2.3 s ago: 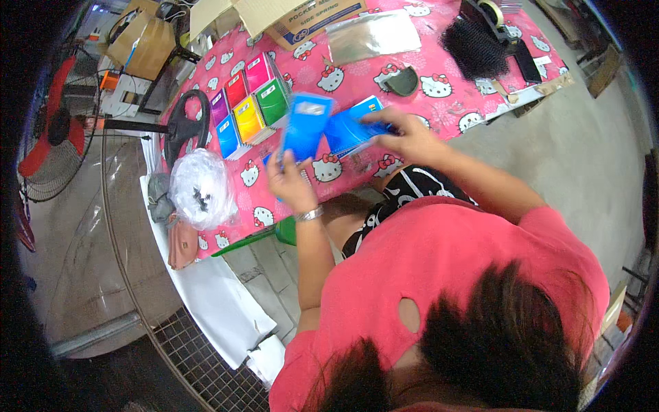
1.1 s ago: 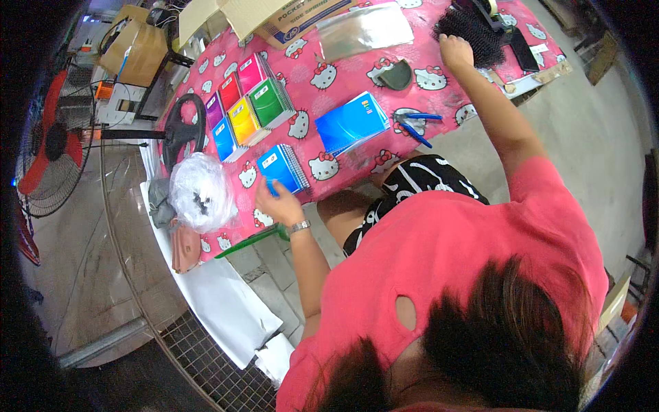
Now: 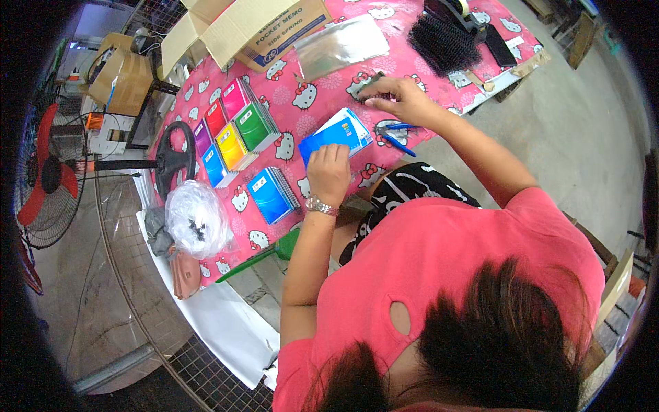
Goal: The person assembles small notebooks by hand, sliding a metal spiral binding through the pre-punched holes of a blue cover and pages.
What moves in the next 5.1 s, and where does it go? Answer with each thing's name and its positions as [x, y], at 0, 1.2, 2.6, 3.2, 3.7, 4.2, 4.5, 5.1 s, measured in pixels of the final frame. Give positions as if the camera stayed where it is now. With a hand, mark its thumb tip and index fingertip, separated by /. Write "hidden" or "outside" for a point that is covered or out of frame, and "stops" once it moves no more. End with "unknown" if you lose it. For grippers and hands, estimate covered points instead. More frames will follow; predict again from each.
blue pocket notebook: [332, 140] [332, 132] [326, 113] stops
black metal spiral coil: [362, 97] [351, 111] hidden hidden hidden hidden hidden hidden
left hand: [346, 155]/[346, 148] [329, 129]/[328, 120] [318, 307]/[323, 297] [309, 317]/[312, 304] [307, 296]/[310, 282] [298, 320]/[298, 311] [330, 312]/[305, 307] [314, 301]/[304, 305]
right hand: [370, 104]/[363, 95] [361, 118]/[351, 111] [348, 100]/[345, 94] [345, 102]/[344, 97] [347, 99]/[345, 94] [349, 105]/[345, 100] stops

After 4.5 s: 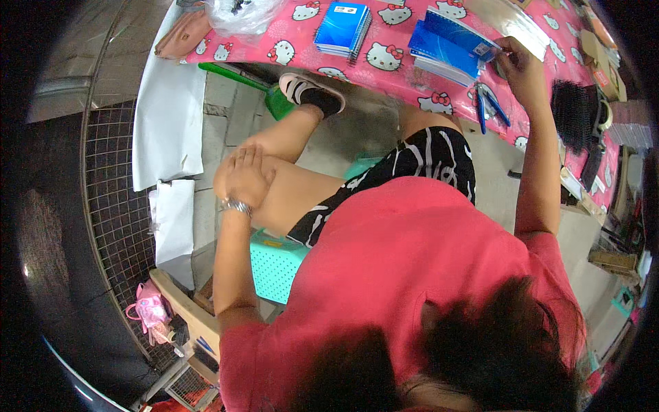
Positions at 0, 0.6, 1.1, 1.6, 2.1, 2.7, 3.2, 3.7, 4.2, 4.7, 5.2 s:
blue pocket notebook: [460, 35] [466, 36] [464, 36] [474, 27] [492, 33] [483, 27] [474, 31] [468, 30] [462, 34] [465, 35] [467, 23]
dark green rubber pad: [500, 68] [500, 68] [500, 68] [500, 68] [500, 68] [500, 68] [497, 57] [503, 43] [492, 22] [470, 25] [519, 78]
black metal spiral coil: hidden hidden hidden hidden [509, 50] [509, 41] [510, 63] [508, 63] [499, 55] [479, 41] [465, 18]
left hand: [271, 171]/[255, 145] [272, 146]/[257, 142] [280, 139]/[269, 133] [370, 94]/[362, 87] [471, 50]/[469, 40] [478, 59]/[481, 44] [476, 54]/[469, 38] [471, 57]/[465, 41] [451, 43]/[446, 26] [451, 40]/[448, 27] [444, 34]/[438, 28]
right hand: [497, 49]/[497, 44] [498, 51]/[498, 44] [496, 53]/[496, 46] [487, 53]/[488, 43] [494, 62]/[500, 40] [498, 60]/[497, 39] [499, 68]/[504, 57] [516, 55]/[484, 40] [523, 38]/[489, 14] [475, 39]/[460, 30] [497, 92]/[518, 72]

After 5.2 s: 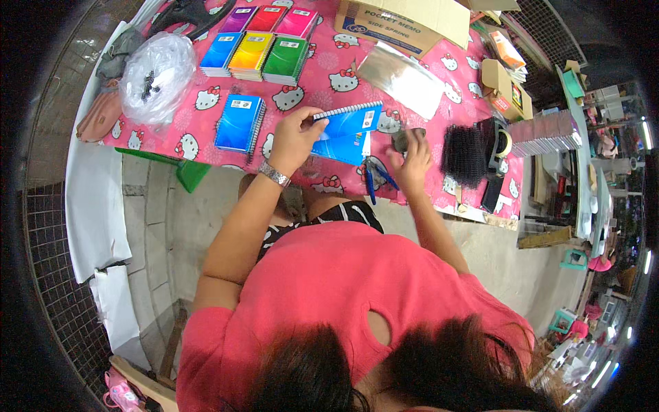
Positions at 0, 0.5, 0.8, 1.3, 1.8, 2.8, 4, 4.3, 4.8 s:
blue pocket notebook: [347, 121] [352, 123] [349, 121] [228, 83] [239, 123] stops
blue pocket notebook: [341, 148] [341, 148] [341, 148] [341, 148] [341, 148] [341, 148] [365, 137] stops
blue-handled pliers: [376, 177] [352, 156] [342, 152] [390, 166] [400, 178] stops
black metal spiral coil: [347, 109] [353, 116] [352, 115] [295, 119] [256, 124] hidden [251, 125] stops
black metal spiral coil: hidden hidden hidden hidden hidden [439, 146] [373, 137] [371, 140] hidden
left hand: [328, 124]/[323, 117] [327, 130]/[325, 121] [324, 134]/[326, 122] [248, 68]/[243, 66] [233, 120]/[232, 99] [295, 127]/[295, 106] [340, 139]/[340, 130] [346, 140]/[342, 131] [338, 134]/[334, 124]
right hand: [386, 154]/[406, 132] [353, 172]/[364, 138] [345, 173]/[350, 141] [385, 171]/[396, 153] [436, 138]/[443, 136] [448, 139]/[449, 133] [373, 142]/[368, 131] [373, 144]/[367, 133] [353, 143]/[347, 129]

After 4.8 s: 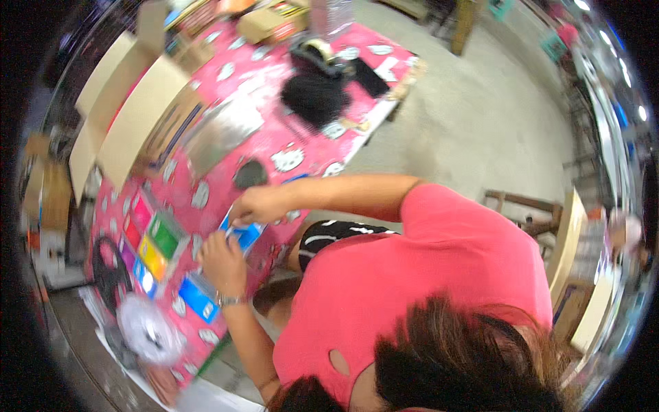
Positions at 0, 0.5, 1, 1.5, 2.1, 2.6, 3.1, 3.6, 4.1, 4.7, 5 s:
dark green rubber pad: [250, 175] [250, 175] [250, 175] [250, 175] [250, 175] [250, 175] [250, 175] [231, 195] [229, 222] [226, 226] [218, 236]
black metal spiral coil: hidden hidden hidden [244, 219] [244, 220] [244, 224] [241, 228] [241, 232] [244, 229] [240, 233] [235, 234]
right hand: [241, 229]/[230, 226] [228, 231]/[215, 217] [250, 197]/[253, 190] [252, 220]/[242, 214] [250, 222]/[239, 218] [250, 221]/[236, 219] [244, 224]/[231, 217] [249, 196]/[237, 190] [242, 223]/[231, 226] [235, 229]/[223, 235] [227, 233]/[219, 237]

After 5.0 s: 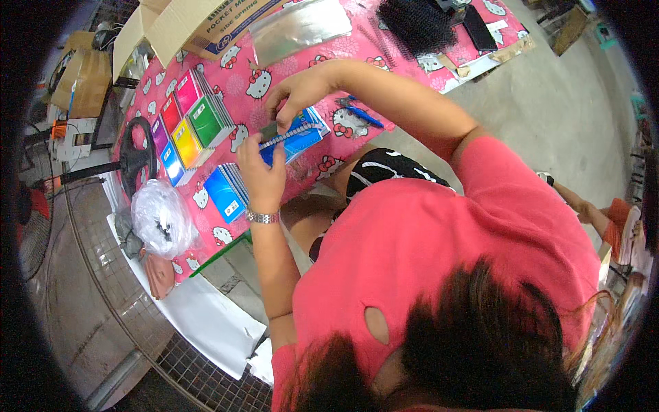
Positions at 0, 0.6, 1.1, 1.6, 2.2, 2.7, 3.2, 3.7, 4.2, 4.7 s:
blue pocket notebook: [291, 142] [285, 141] [284, 131] [282, 131] [280, 127] [222, 196] stops
blue pocket notebook: [309, 121] [309, 121] [309, 121] [309, 121] [309, 121] [309, 121] [309, 121] [309, 121] [286, 133] [284, 125]
blue-handled pliers: [360, 112] [360, 112] [360, 112] [317, 128] [256, 196] [324, 138] [342, 139] stops
dark green rubber pad: [271, 132] [258, 133] [330, 67] stops
black metal spiral coil: [289, 134] [281, 135] [272, 123] [270, 122] [268, 119] [235, 186] [236, 186] [232, 190] stops
black metal spiral coil: hidden hidden hidden hidden hidden hidden [381, 32] [333, 44] [313, 110] [309, 110]
left hand: [279, 145]/[262, 138] [269, 144]/[259, 140] [261, 145]/[253, 139] [259, 145]/[249, 137] [259, 154]/[255, 144] [219, 214]/[213, 213] [225, 214]/[217, 216] [306, 150]/[301, 139] [296, 151]/[296, 141] [284, 126]/[277, 119]
right hand: [281, 131]/[270, 134] [265, 128]/[258, 135] [327, 86]/[323, 58] [339, 141]/[331, 100] [294, 180]/[280, 155] [363, 127]/[357, 99] [382, 41]/[387, 34] [343, 55]/[332, 42] [317, 117]/[305, 109] [312, 111]/[300, 102]

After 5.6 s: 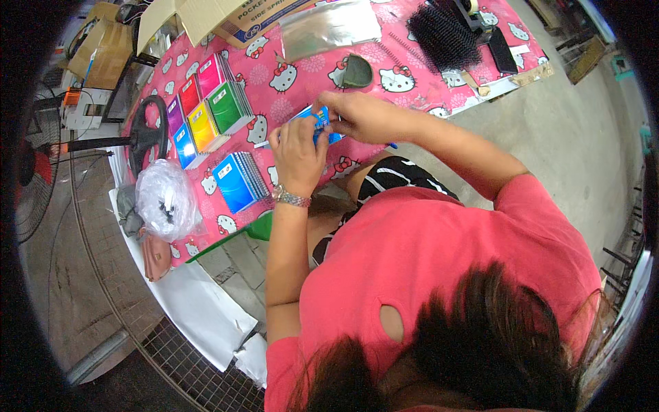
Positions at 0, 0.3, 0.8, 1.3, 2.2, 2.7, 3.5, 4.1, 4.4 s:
blue pocket notebook: [312, 131] [312, 133] [313, 137] [309, 138] [302, 129] [298, 126] [244, 131] [238, 180] [235, 181]
blue-handled pliers: [392, 145] [392, 145] [392, 145] [392, 145] [392, 145] [329, 138] [328, 120] [384, 119] [384, 119]
dark green rubber pad: [356, 72] [352, 74] [323, 112] [320, 111] [351, 77] [355, 72] stops
black metal spiral coil: [327, 128] [330, 131] [327, 129] [317, 129] [292, 116] [290, 114] [247, 128] [248, 174] [248, 174]
left hand: [322, 131]/[314, 120] [323, 133]/[315, 125] [319, 137]/[303, 128] [317, 136]/[298, 128] [280, 133]/[274, 130] [277, 138]/[269, 130] [232, 153]/[227, 147] [229, 169]/[216, 158] [234, 179]/[220, 165]
right hand: [327, 124]/[322, 111] [350, 79]/[343, 60] [336, 112]/[316, 116] [332, 118]/[313, 114] [359, 95]/[351, 68] [347, 151]/[338, 117] [329, 138]/[316, 119] [391, 61]/[394, 50] [396, 54]/[398, 46]

